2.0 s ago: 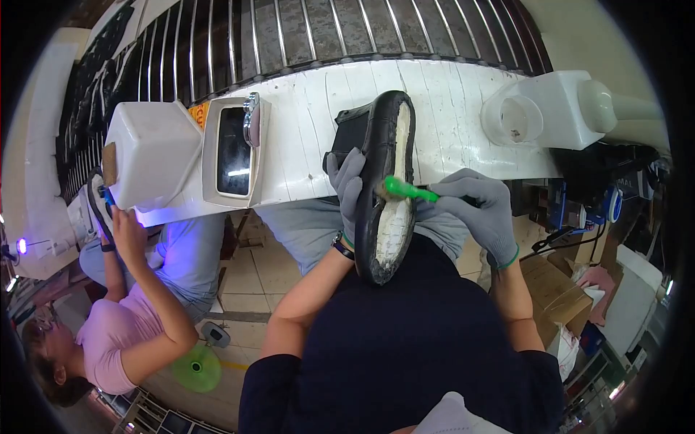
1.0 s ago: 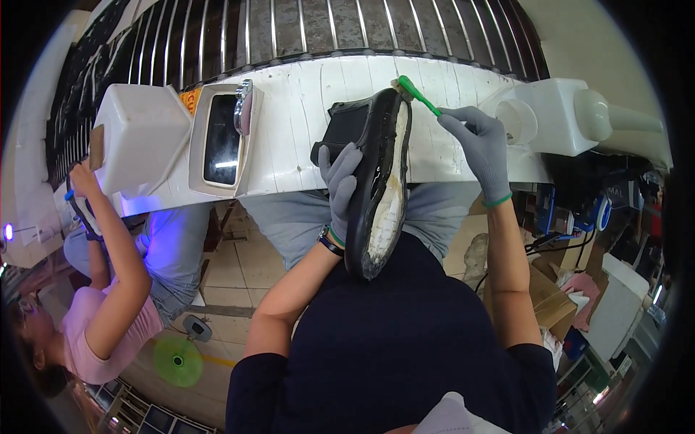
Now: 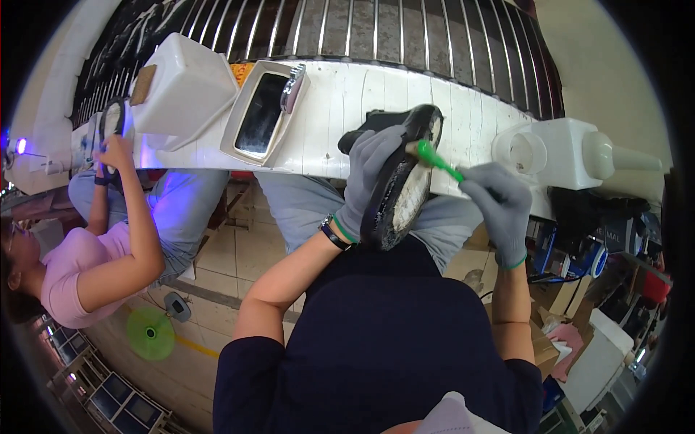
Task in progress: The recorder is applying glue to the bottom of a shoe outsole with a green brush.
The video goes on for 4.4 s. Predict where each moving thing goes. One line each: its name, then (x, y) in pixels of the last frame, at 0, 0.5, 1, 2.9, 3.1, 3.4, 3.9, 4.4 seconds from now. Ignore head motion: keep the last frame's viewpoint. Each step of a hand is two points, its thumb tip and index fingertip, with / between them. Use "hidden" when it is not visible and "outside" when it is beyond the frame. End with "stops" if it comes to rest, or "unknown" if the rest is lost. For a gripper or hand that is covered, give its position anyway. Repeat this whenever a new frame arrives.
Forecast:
green glue brush: (443, 165) (433, 200) (453, 125) (520, 174) (515, 152) (464, 178) (467, 85) (462, 119)
black ankle boot: (397, 174) (404, 180) (418, 134) (371, 153) (392, 155) (412, 159) (423, 161) (416, 172)
left hand: (417, 175)/(395, 136) (415, 214)/(427, 140) (393, 182)/(428, 135) (346, 112)/(384, 116) (364, 113)/(395, 122) (386, 114)/(404, 112) (426, 164)/(410, 110) (418, 159)/(417, 124)
right hand: (466, 187)/(463, 173) (463, 204)/(462, 184) (495, 131)/(492, 114) (527, 184)/(519, 183) (523, 168)/(505, 170) (489, 193)/(486, 173) (494, 113)/(490, 98) (501, 136)/(491, 113)

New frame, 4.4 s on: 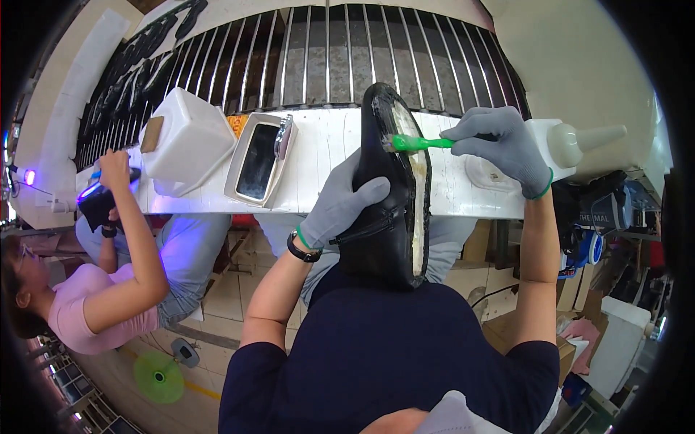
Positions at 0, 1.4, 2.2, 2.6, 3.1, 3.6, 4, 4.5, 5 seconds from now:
green glue brush: (425, 143) (436, 225) (414, 203) (415, 200) (424, 188) (427, 212) (433, 209) (502, 173) (506, 189)
black ankle boot: (391, 195) (385, 210) (374, 243) (383, 234) (372, 197) (383, 235) (388, 244) (382, 178) (450, 126)
left hand: (389, 183)/(388, 155) (384, 157)/(402, 169) (404, 245)/(426, 237) (409, 198)/(420, 191) (357, 139)/(380, 151) (398, 186)/(418, 192) (417, 242)/(435, 222) (379, 135)/(369, 135) (443, 159)/(453, 94)
right hand: (460, 151)/(448, 133) (464, 218)/(451, 201) (435, 192)/(418, 180) (441, 196)/(427, 179) (449, 188)/(441, 177) (450, 202)/(438, 189) (454, 199)/(440, 188) (513, 180)/(522, 181) (458, 211)/(460, 208)

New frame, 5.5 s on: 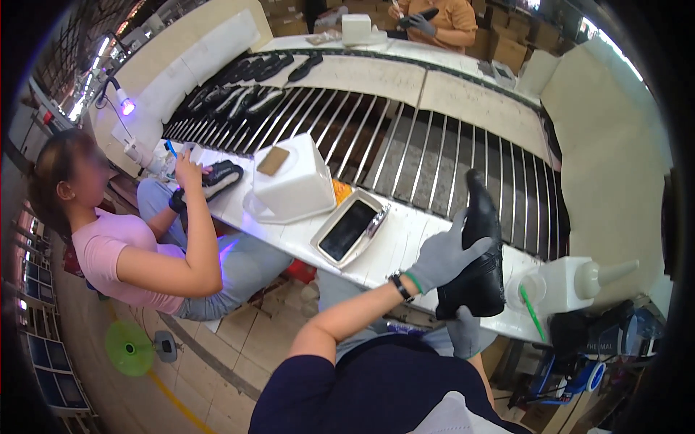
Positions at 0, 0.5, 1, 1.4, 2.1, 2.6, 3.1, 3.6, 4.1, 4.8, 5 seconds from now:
black ankle boot: (478, 255) (423, 154) (340, 112) (294, 98) stops
left hand: (485, 244)/(462, 209) (400, 270)/(406, 272) (407, 283)/(410, 281) (408, 286)/(411, 282) (412, 260)/(414, 254) (454, 275)/(459, 257) outside outside outside outside (513, 414)/(533, 364)
right hand: (447, 309)/(453, 285) (429, 165)/(419, 155) (312, 117)/(316, 116) (373, 120)/(370, 117) (467, 264)/(467, 253) unknown

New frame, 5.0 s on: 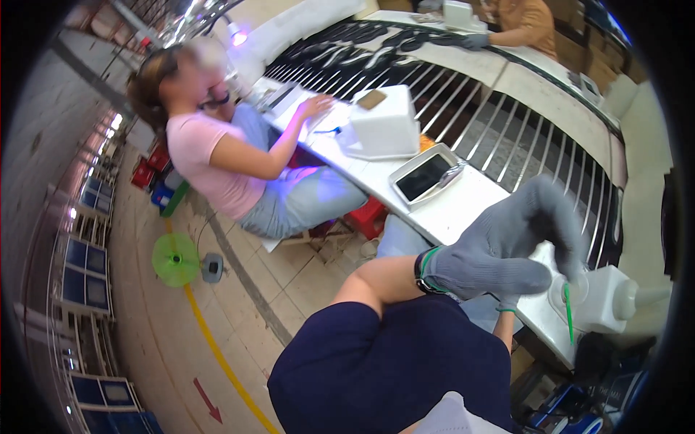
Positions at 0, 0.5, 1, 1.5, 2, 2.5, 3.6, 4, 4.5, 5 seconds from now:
left hand: (543, 290)/(561, 236) (485, 237)/(483, 238) (489, 226)/(488, 226) (489, 227)/(489, 225) (491, 226)/(490, 225) (491, 226)/(490, 225) (500, 222)/(503, 204) (554, 225)/(550, 217) (518, 240)/(518, 240) (518, 240)/(518, 240)

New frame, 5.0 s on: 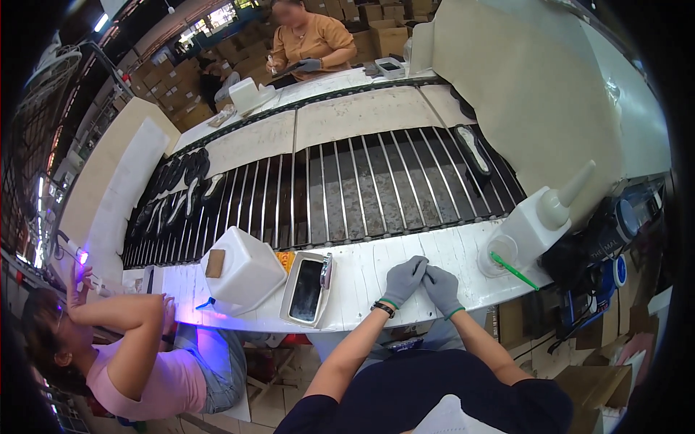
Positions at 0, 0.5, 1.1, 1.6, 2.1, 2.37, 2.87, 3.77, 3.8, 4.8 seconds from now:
left hand: (425, 264)/(425, 261) (421, 262)/(422, 259) (421, 262)/(421, 259) (418, 268)/(418, 264) (419, 267)/(420, 262) (422, 274)/(423, 261) (416, 275)/(423, 253) (427, 285)/(436, 271) (428, 285)/(437, 272) (423, 297)/(420, 270)
right hand: (424, 275)/(423, 272) (423, 274)/(421, 270) (424, 273)/(423, 268) (423, 275)/(422, 269) (424, 274)/(423, 269) (427, 274)/(426, 269) (431, 271)/(430, 264) (394, 326)/(378, 311) (396, 327)/(379, 311) (402, 322)/(397, 294)

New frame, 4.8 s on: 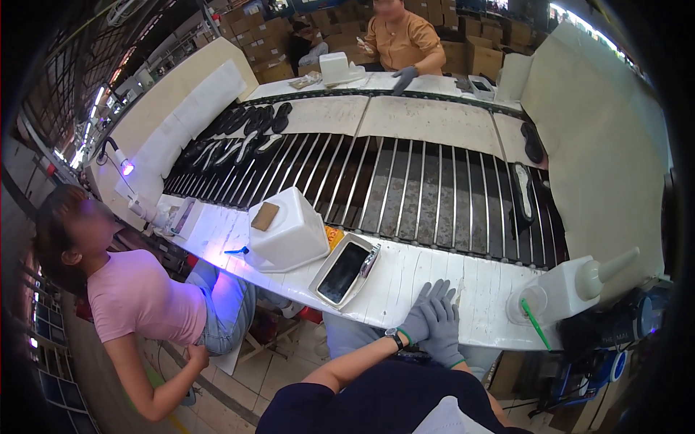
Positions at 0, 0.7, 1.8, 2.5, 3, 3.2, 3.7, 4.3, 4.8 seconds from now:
black ankle boot: (522, 195) (522, 195) (452, 144) (332, 146) stops
black lace-up shoe: hidden hidden hidden (526, 174) (544, 189) (546, 191) (539, 179) (388, 288) (400, 321)
left hand: (446, 317)/(452, 291) (444, 318)/(452, 292) (439, 339)/(453, 321) (299, 194)/(315, 197) (288, 193)/(315, 196) (283, 171)/(301, 183) (428, 331)/(439, 315) (410, 297)/(396, 277) (409, 328)/(401, 301)
right hand: (417, 334)/(424, 306) (426, 332)/(430, 298) (470, 149)/(478, 146) (355, 169)/(361, 159) (552, 217)/(567, 202) (550, 227)/(565, 207) (542, 205)/(550, 190) (525, 314)/(536, 305) (531, 321)/(526, 314)

